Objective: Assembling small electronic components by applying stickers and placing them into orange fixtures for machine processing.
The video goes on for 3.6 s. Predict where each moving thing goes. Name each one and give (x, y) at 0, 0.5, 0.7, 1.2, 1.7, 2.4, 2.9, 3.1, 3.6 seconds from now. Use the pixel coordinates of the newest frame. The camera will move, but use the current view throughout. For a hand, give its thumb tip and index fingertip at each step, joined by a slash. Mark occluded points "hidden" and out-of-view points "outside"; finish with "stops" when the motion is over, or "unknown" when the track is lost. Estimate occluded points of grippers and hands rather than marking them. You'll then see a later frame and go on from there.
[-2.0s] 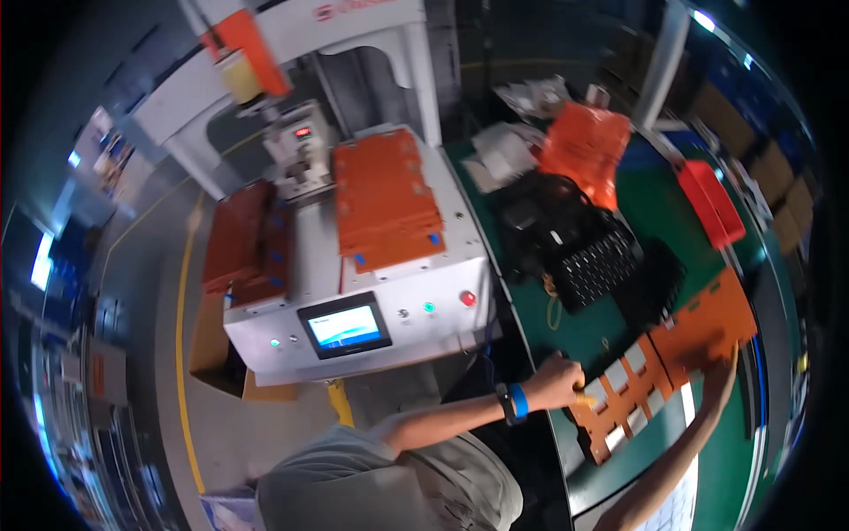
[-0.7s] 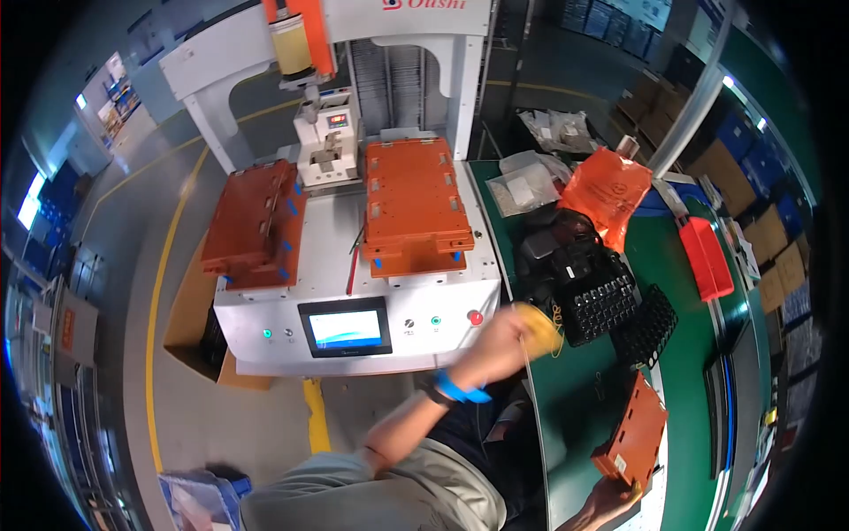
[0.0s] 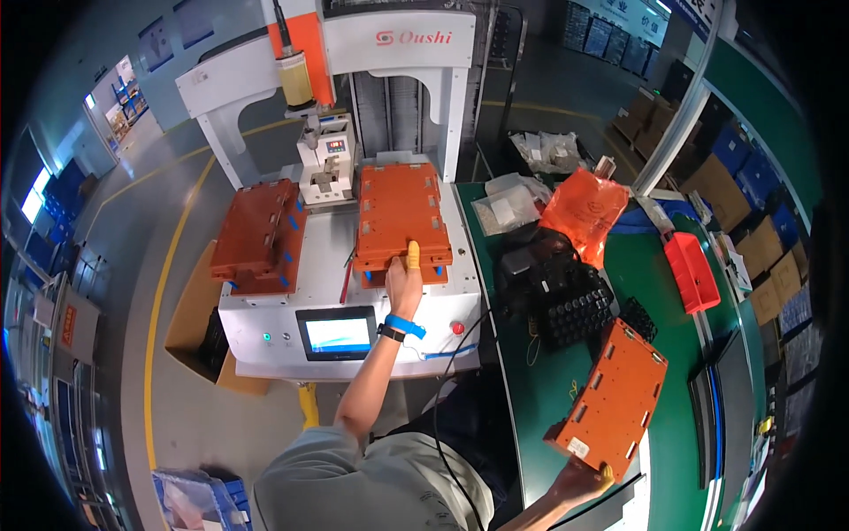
orange hinged fixture with white label: (613, 398) (595, 330) (578, 325) (558, 308) (422, 208) (399, 203) (402, 211) (400, 211) (405, 202)
orange hinged fixture: (401, 212) (401, 217) (401, 217) (388, 207) (288, 331) (287, 357) (292, 353) (291, 355) (304, 357)
left hand: (412, 245)/(409, 259) (420, 246)/(408, 257) (420, 243)/(408, 255) (375, 217)/(378, 227) (267, 405)/(261, 361) (271, 412)/(272, 384) (275, 409)/(274, 378) (275, 407)/(275, 377) (285, 407)/(284, 381)
right hand: (611, 467)/(616, 442) (617, 421)/(618, 388) (610, 413)/(610, 378) (600, 384)/(596, 351) (457, 219)/(446, 207) (422, 213)/(412, 208) (424, 226)/(414, 230) (438, 240)/(423, 233) (387, 301)/(388, 278)

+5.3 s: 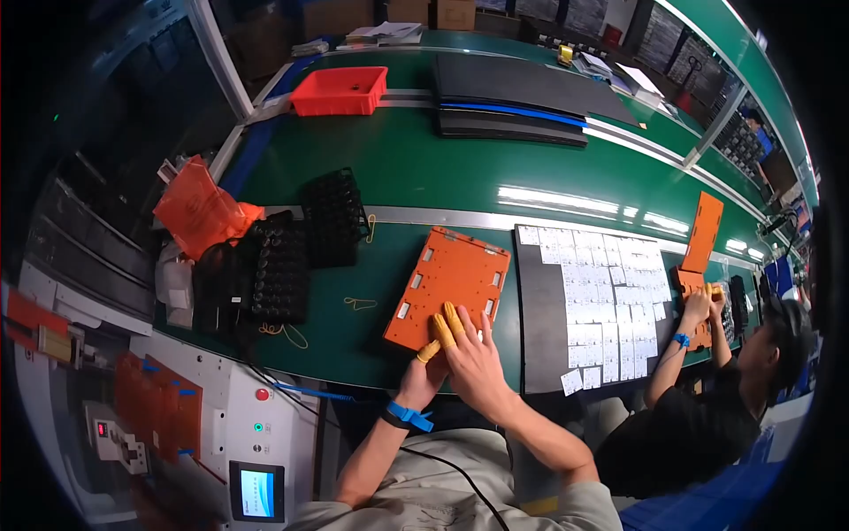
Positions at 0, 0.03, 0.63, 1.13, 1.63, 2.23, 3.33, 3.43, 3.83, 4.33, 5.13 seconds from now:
orange hinged fixture: (450, 289) (452, 288) (456, 288) (453, 291) (453, 291) (453, 291) (453, 291) (453, 291) (453, 291) (454, 287) (455, 241)
black foam sheet: (511, 123) (511, 123) (511, 123) (511, 123) (505, 127) (494, 107) (515, 169) stops
left hand: (430, 338)/(444, 324) (430, 335)/(445, 322) (431, 356)/(404, 334) (428, 361)/(397, 342) (425, 359)/(398, 343) (430, 357)/(400, 338) (428, 356)/(397, 337) (427, 357)/(396, 338) (426, 355)/(395, 336) (422, 355)/(400, 334) (414, 361)/(398, 335)
right hand: (457, 363)/(441, 321) (457, 358)/(440, 315) (477, 357)/(457, 313) (482, 125)/(487, 101) (492, 111)/(491, 103) (502, 130)/(487, 113) (492, 221)/(499, 180) (490, 222)/(499, 180) (473, 217)/(482, 203) (448, 352)/(445, 310) (484, 177)/(479, 172)

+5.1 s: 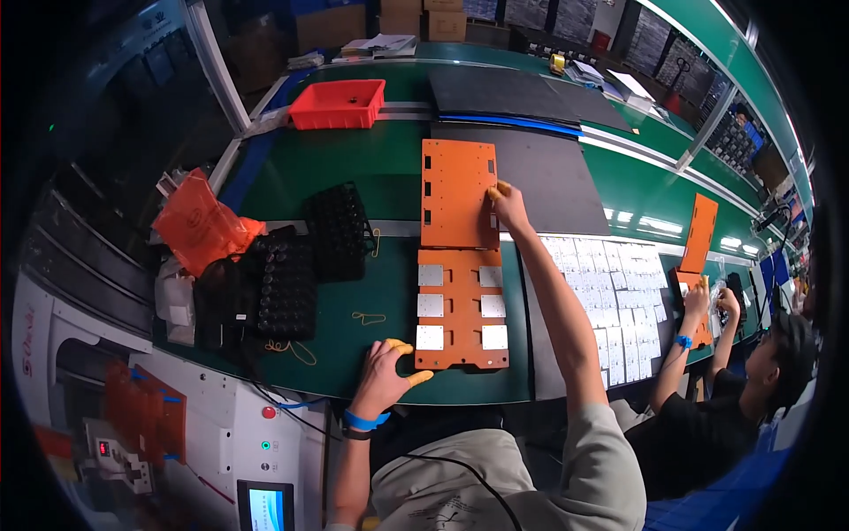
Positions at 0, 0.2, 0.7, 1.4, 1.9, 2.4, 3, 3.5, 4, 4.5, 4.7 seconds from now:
white square board with black lens: (490, 276) (490, 276) (518, 242) (528, 201) (533, 175) stops
white square board with black lens: (492, 305) (492, 305) (508, 269) (549, 191) stops
white square board with black lens: (430, 275) (430, 275) (426, 276) (436, 243) (471, 290) (576, 190) (568, 185) stops
white square board with black lens: (430, 305) (430, 305) (430, 305) (423, 273) (457, 300) (579, 203) stops
white square board with black lens: (430, 337) (430, 337) (430, 337) (430, 337) (430, 337) (430, 337) (423, 340) (454, 334) (456, 330) stops
left hand: (426, 375)/(408, 349) (417, 315)/(402, 304) (415, 277)/(405, 279) (421, 248)/(428, 252) (459, 286)/(464, 307) (418, 325)/(404, 331) (414, 325)/(410, 333) (443, 324)/(454, 333) stops
right hand: (488, 187)/(482, 182) (493, 260)/(510, 257) (516, 236)/(524, 244) (510, 164)/(516, 171) (488, 292)/(489, 282) (584, 188)/(597, 192) (502, 336)/(510, 343) stops

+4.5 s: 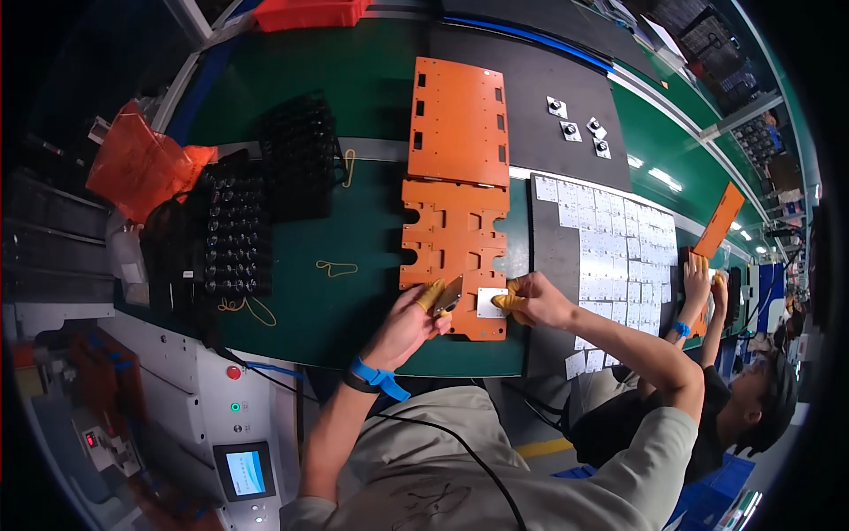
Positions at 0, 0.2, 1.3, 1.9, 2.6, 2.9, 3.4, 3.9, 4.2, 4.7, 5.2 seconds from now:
white square board with black lens: (492, 303) (493, 303) (497, 265) (543, 131) stops
white square board with black lens: (448, 295) (448, 294) (449, 293) (431, 279) (531, 142) (517, 133) stops
stack of white square boards: hidden hidden hidden hidden hidden hidden (572, 363) (572, 363) (570, 359) (490, 332) (488, 327)
left hand: (433, 283)/(446, 299) (434, 283)/(447, 298) (434, 286)/(447, 297) (441, 285)/(435, 296) (454, 271)/(458, 304) (456, 272)/(462, 304) (441, 275)/(459, 297) (438, 315)/(455, 321) (441, 325)/(457, 332) (497, 296)/(522, 307) (495, 297)/(521, 309)
right hand: (496, 295)/(508, 311) (499, 298)/(510, 311) (512, 253)/(524, 273) (498, 212)/(498, 207) (540, 140)/(542, 148) (525, 136)/(542, 148) (590, 209)/(598, 200) (553, 383)/(583, 357) (564, 377)/(567, 362) (535, 360)/(550, 346) (582, 353)/(586, 343)

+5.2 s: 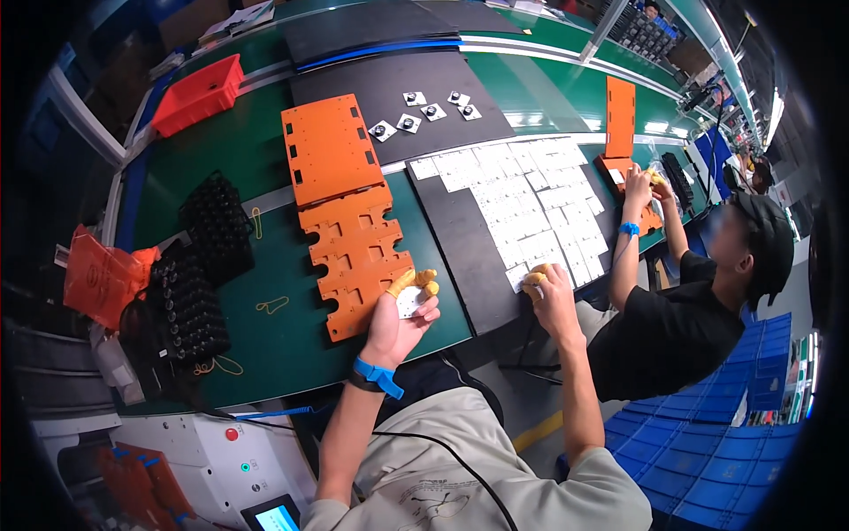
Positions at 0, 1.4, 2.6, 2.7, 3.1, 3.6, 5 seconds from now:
stack of white square boards: (413, 301) (437, 280) (430, 276) (434, 278) (431, 299) (399, 281) (300, 329)
left hand: (406, 273)/(434, 273) (429, 258)/(448, 259) (415, 240)/(444, 239) (420, 250)/(443, 248) (420, 266)/(445, 268) (379, 255)/(396, 243) (274, 310)/(288, 288)
right hand: (531, 293)/(528, 281) (504, 238)/(507, 233) (446, 266)/(450, 252) (459, 213)/(463, 205) (453, 179)/(454, 173) (431, 213)/(418, 201) (312, 350)/(281, 316)

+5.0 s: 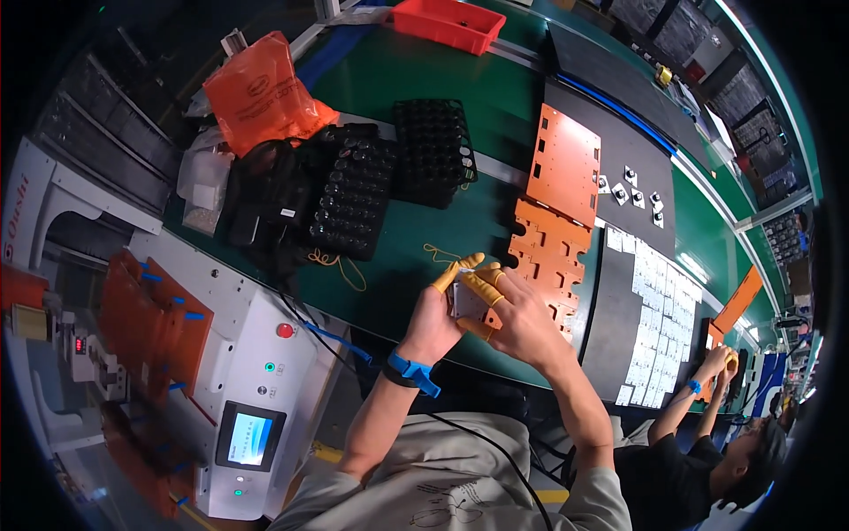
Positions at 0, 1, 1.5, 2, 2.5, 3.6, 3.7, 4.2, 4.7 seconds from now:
stack of white square boards: (467, 299) (403, 320) (379, 318) (396, 314) (420, 331) (467, 322) (468, 321) (460, 308) (414, 314)
small black lens: hidden hidden (399, 209) (418, 298) (437, 321) hidden hidden hidden hidden
white square board: hidden hidden hidden (394, 312) (424, 329) (609, 250) (598, 255) (575, 253) (572, 257)
left hand: (451, 264)/(479, 255) (382, 305)/(409, 292) (352, 299)/(393, 292) (371, 305)/(394, 280) (398, 312)/(425, 297) (461, 301)/(489, 299) (465, 305)/(489, 295) (447, 293)/(472, 281) (400, 302)/(424, 285)
right hand: (468, 324)/(470, 277) (362, 159)/(380, 153) (370, 213)/(380, 203) (430, 311)/(423, 288) (465, 334)/(446, 311) (601, 242)/(600, 244) (602, 251)/(598, 266) (584, 259)/(593, 274) (381, 160)/(385, 144)

